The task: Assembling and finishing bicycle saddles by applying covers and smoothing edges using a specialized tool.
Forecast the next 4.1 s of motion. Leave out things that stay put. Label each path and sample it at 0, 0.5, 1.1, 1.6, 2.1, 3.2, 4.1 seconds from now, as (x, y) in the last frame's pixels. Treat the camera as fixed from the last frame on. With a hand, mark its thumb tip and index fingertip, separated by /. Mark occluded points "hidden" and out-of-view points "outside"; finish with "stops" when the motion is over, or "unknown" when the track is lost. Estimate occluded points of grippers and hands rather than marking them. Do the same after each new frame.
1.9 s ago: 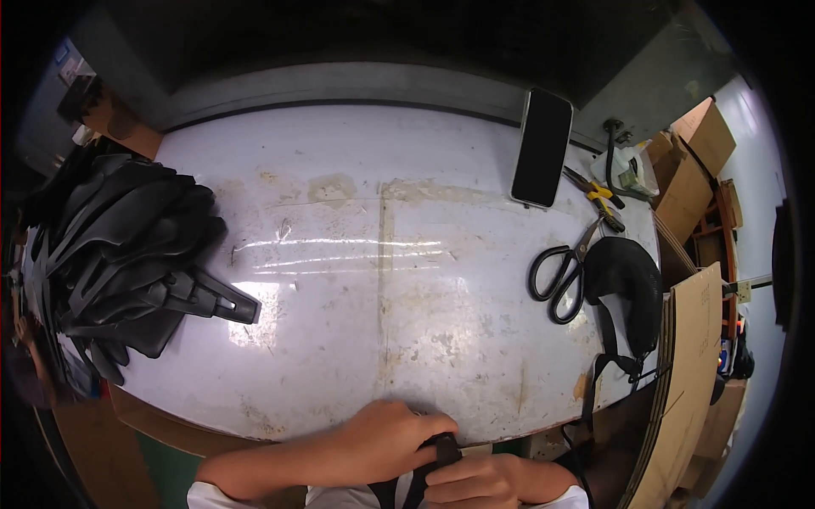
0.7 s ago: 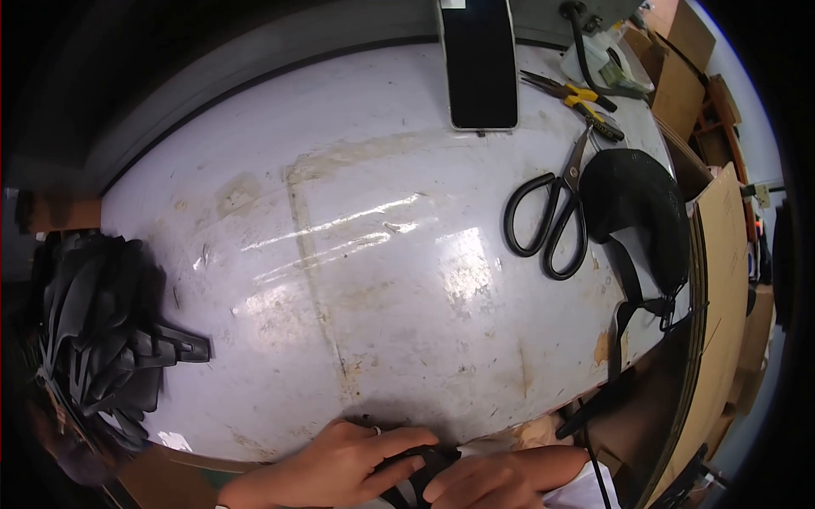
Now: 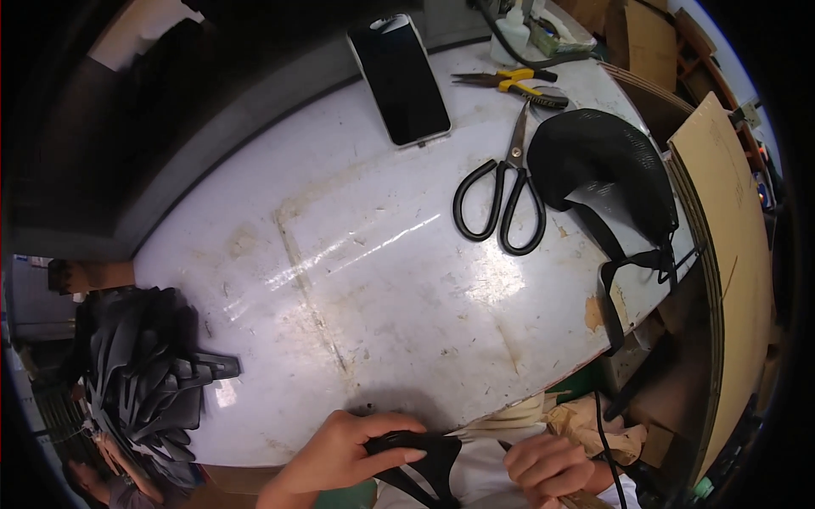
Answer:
black bicycle saddle shell: (423, 463) (375, 449) (444, 442) (440, 458) (438, 457) (390, 450) (401, 440)
scraper knife with taped handle: (573, 498) (577, 462) outside (520, 482) (442, 504) outside (388, 508)
left hand: (410, 450)/(415, 434) (346, 476)/(324, 455) (433, 478)/(424, 449) (436, 505)/(425, 473) (426, 508)/(421, 482) (392, 498)/(383, 466) (389, 497)/(396, 455)
right hand: outside/(546, 498) (520, 471)/(532, 431) outside outside outside outside outside

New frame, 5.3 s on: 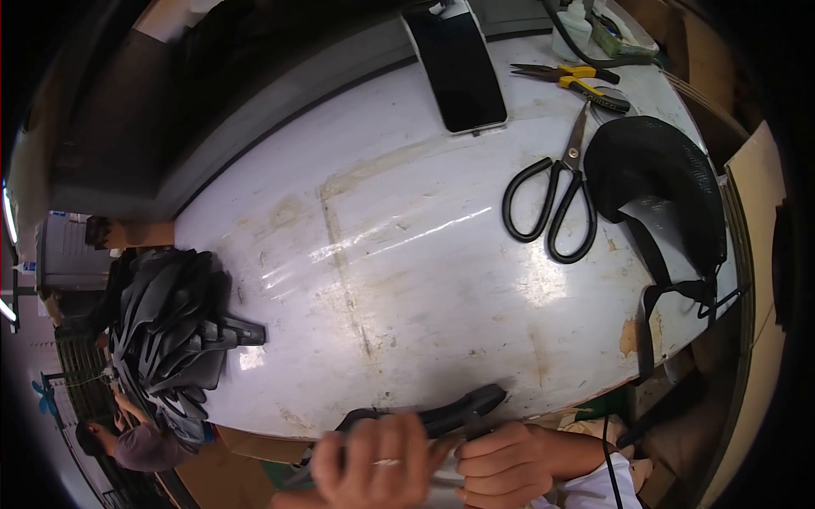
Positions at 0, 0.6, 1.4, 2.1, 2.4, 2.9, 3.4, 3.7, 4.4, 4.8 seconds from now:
black bicycle saddle shell: (430, 420) (388, 441) (353, 456) (335, 461) (350, 459) (367, 451) (386, 416) (443, 449) stops
scraper knife with taped handle: (448, 468) (581, 482) outside outside outside (472, 483) (526, 451) (452, 471) hidden hidden
left hand: (441, 437)/(413, 417) (449, 451)/(404, 454) (366, 478)/(315, 481) (332, 470)/(309, 461) (326, 481)/(316, 469) (357, 482)/(327, 477) (356, 423)/(352, 393) (430, 437)/(430, 415) (439, 455)/(435, 436) (432, 452)/(441, 427)
right hand: (468, 505)/(472, 493) (505, 487)/(497, 459) (403, 476)/(444, 450) (411, 502)/(417, 489) (411, 492)/(430, 466) (381, 462)/(454, 409) (507, 466)/(515, 435) outside outside outside

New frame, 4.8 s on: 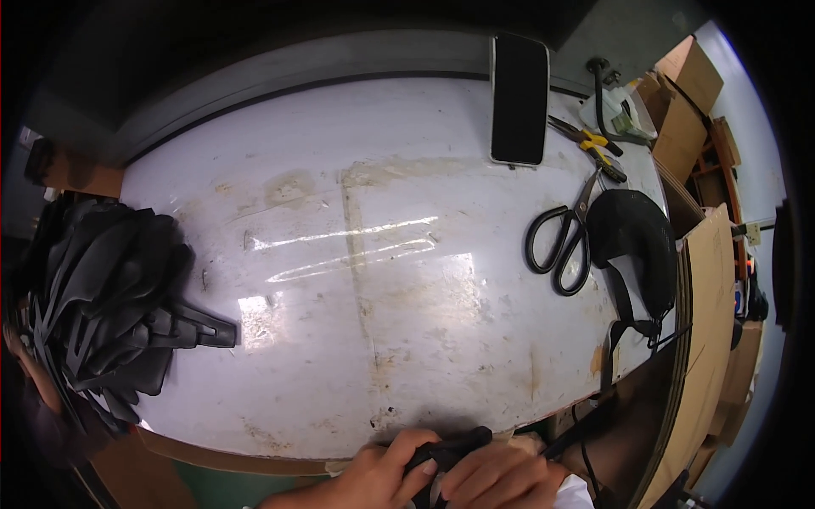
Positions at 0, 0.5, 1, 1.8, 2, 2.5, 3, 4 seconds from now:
black bicycle saddle shell: (442, 456) (434, 456) (441, 471) (464, 464) (470, 465) (467, 468) (473, 465) (474, 464)
scraper knife with taped handle: hidden hidden (485, 475) (475, 482) (472, 484) (464, 490) (482, 483) hidden
left hand: (432, 463)/(436, 439) (428, 464)/(434, 440) (418, 465)/(408, 453) (465, 490)/(445, 466) (460, 493)/(454, 472) (463, 494)/(451, 476) (467, 495)/(432, 489) (457, 494)/(430, 487)

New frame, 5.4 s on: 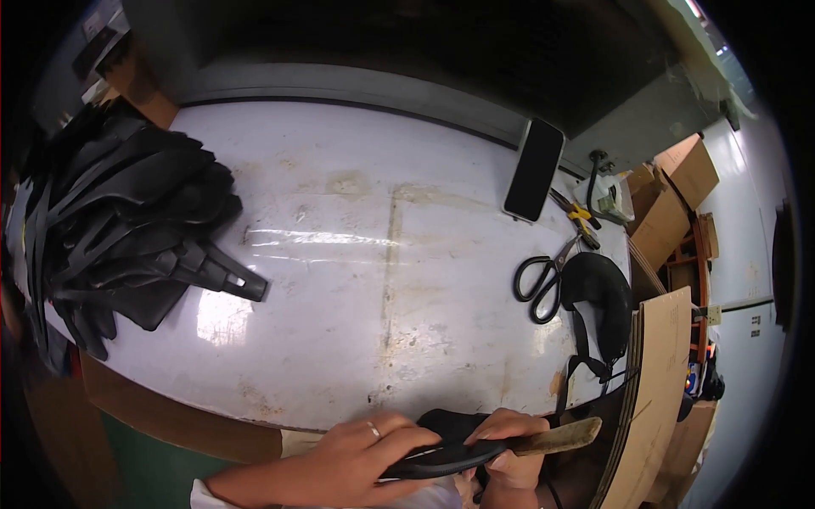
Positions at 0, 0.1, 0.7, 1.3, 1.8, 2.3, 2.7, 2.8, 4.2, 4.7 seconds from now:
black bicycle saddle shell: (446, 448) (449, 447) (467, 440) (451, 432) (447, 427) (446, 428) (438, 426) (439, 427) (428, 446) (470, 412)
scraper knife with taped handle: (550, 440) (552, 440) (526, 481) (511, 502) (462, 475) (475, 466) (465, 440) (471, 444) (462, 468) (418, 495)
left hand: (436, 482)/(446, 444) (426, 492)/(436, 445) (456, 487)/(470, 444) (463, 478)/(466, 427) (449, 470)/(453, 428) (453, 469)/(449, 428) (444, 455)/(450, 421) (445, 453)/(450, 421) outside/(383, 491) (425, 498)/(435, 442)
right hand: (492, 462)/(486, 433) (491, 468)/(490, 434) (459, 477)/(487, 448) outside/(525, 497) outside outside outside outside outside outside

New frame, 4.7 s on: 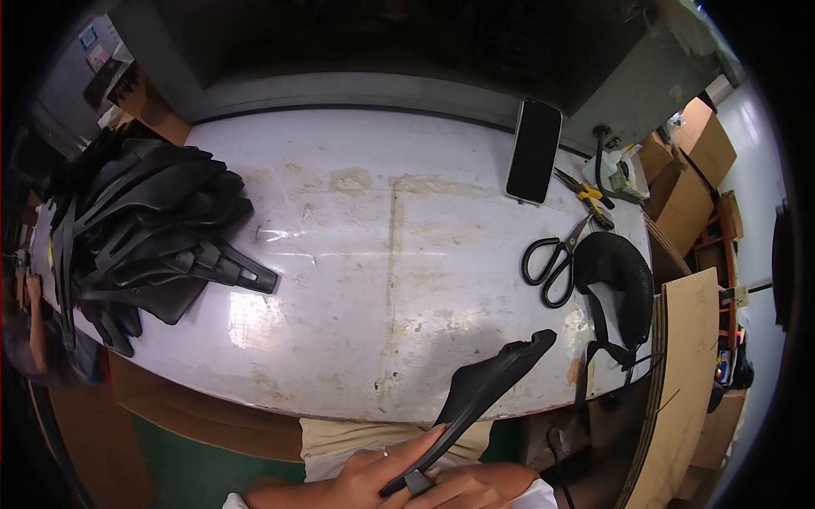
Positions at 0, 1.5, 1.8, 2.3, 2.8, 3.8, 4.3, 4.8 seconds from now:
black bicycle saddle shell: (476, 398) (471, 431) (411, 473) (417, 434) (416, 442) (400, 456) (390, 448) (379, 450)
scraper knife with taped handle: (419, 484) (588, 482) (616, 475) (426, 451) (419, 436) (441, 425) (445, 444) (436, 434)
left hand: (428, 488)/(439, 430) (408, 496)/(437, 459) (365, 488)/(384, 461) (442, 435)/(450, 417) (439, 443)/(446, 429) (417, 451)/(434, 434) (412, 450)/(426, 433) (389, 455)/(418, 431)
right hand: outside outside/(547, 494) outside/(585, 495) outside outside/(459, 508) (495, 493)/(478, 490) outside outside/(463, 494)

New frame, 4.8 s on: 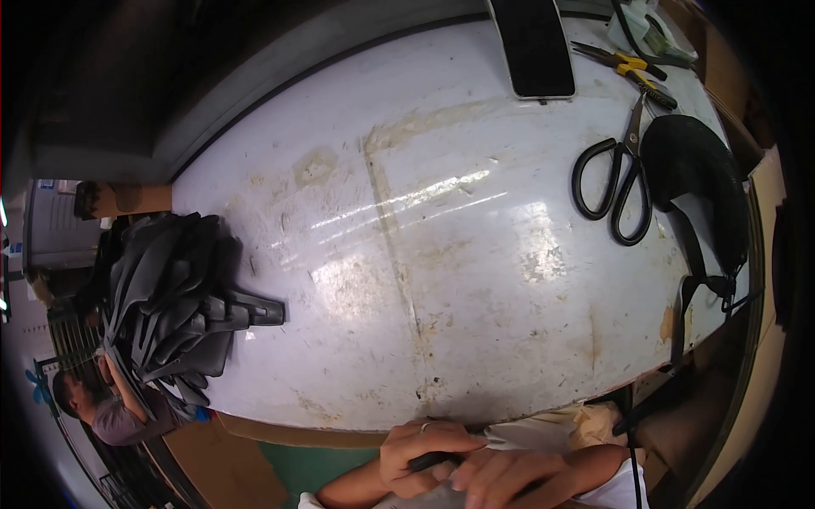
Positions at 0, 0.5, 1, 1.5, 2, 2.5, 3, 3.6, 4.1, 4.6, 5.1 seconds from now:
black bicycle saddle shell: (430, 462) (429, 455) outside (414, 453) (397, 431) (410, 441) (558, 283) hidden hidden hidden hidden
scraper knife with taped handle: (456, 477) (515, 468) (582, 345) stops
black bicycle saddle shell: hidden hidden hidden hidden hidden hidden hidden (92, 326) (329, 259) (455, 164) outside
black bicycle saddle shell: hidden hidden hidden hidden hidden hidden hidden hidden hidden outside (195, 185)
left hand: (444, 463)/(472, 436) (448, 444)/(463, 445) outside (369, 490)/(359, 439) (433, 476)/(399, 409) (424, 437)/(365, 402) (330, 341)/(295, 319) (121, 336)/(109, 317) (344, 408)/(344, 408) (269, 13)/outside (178, 192)/(198, 176)
right hand: outside outside/(532, 497) (477, 477)/(465, 445) (480, 472)/(488, 450) (476, 470)/(478, 452) (456, 501)/(460, 446) (688, 321)/(658, 327) (731, 319)/(739, 284) (347, 357)/(333, 345) (583, 110)/(562, 112) outside

